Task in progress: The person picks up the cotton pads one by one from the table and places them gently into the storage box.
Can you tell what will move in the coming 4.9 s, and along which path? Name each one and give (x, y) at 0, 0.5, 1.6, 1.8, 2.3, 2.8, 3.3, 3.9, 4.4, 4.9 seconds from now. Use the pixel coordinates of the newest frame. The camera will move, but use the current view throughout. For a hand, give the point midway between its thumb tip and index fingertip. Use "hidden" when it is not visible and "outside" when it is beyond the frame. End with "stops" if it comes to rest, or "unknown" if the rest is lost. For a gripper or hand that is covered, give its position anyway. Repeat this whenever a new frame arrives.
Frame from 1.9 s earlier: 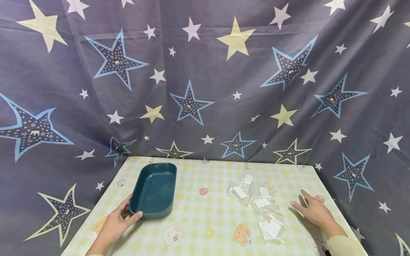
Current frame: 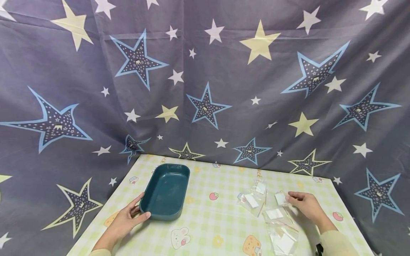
cotton pad in clear bag: (280, 199) (273, 188) (200, 181) (186, 183) (172, 192) stops
right hand: (280, 193) (276, 183) (207, 179) (194, 180) (180, 190) (179, 190) (216, 178) (260, 189) (247, 198) (246, 202)

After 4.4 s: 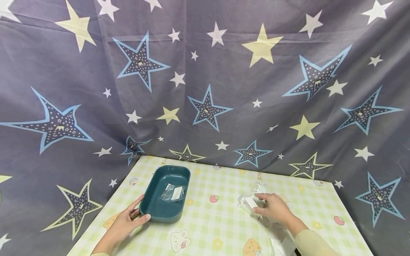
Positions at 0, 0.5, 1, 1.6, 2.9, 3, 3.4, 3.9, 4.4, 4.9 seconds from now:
cotton pad in clear bag: (250, 203) (250, 205) (249, 205) (248, 205) (233, 196) (230, 194) (220, 188) (192, 187) (175, 192) (169, 203)
right hand: (248, 201) (246, 205) (246, 205) (249, 198) (233, 193) (231, 192) (219, 188) (193, 189) (173, 199) (168, 203)

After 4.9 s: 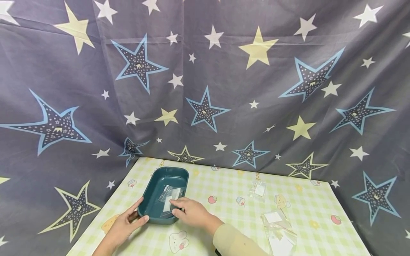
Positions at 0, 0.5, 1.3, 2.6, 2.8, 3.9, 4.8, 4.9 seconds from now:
right hand: (167, 204) (167, 206) (172, 203) (251, 184) (252, 187) (254, 190) stops

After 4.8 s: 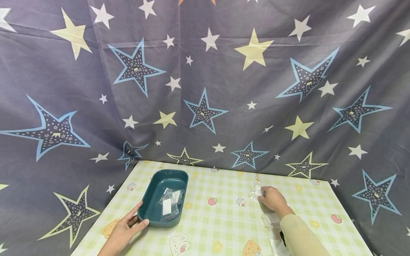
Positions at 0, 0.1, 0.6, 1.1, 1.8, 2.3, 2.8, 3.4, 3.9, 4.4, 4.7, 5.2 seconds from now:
cotton pad in clear bag: (257, 191) (257, 191) (257, 190) (257, 190) (257, 189) (255, 189) (252, 188) (244, 186) (239, 186) (234, 186) (230, 186) (222, 187)
right hand: (254, 192) (254, 192) (255, 192) (255, 191) (254, 190) (252, 189) (248, 188) (241, 186) (236, 185) (231, 185) (226, 186) (219, 186)

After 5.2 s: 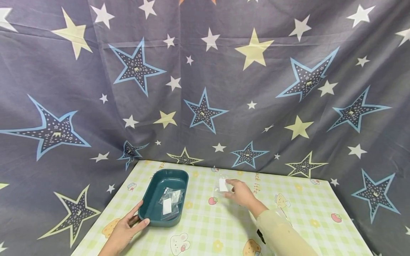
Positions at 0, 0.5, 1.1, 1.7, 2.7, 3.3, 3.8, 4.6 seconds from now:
cotton pad in clear bag: (222, 186) (211, 188) (199, 191) (184, 194) (173, 201) (167, 204) stops
right hand: (219, 186) (208, 189) (196, 192) (183, 195) (171, 201) (166, 202) (169, 207) (242, 203)

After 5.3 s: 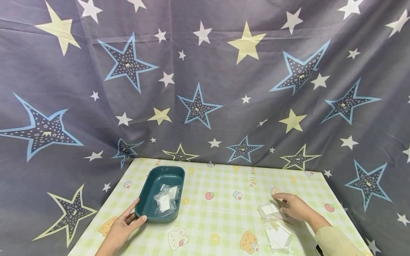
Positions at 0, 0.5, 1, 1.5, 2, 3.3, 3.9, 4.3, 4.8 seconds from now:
cotton pad in clear bag: (269, 210) (268, 210) (267, 200) (268, 198) (267, 200) (234, 192) (189, 191) (166, 201) (161, 205)
right hand: (269, 202) (266, 205) (268, 197) (268, 200) (269, 201) (232, 186) (187, 185) (163, 196) (158, 201)

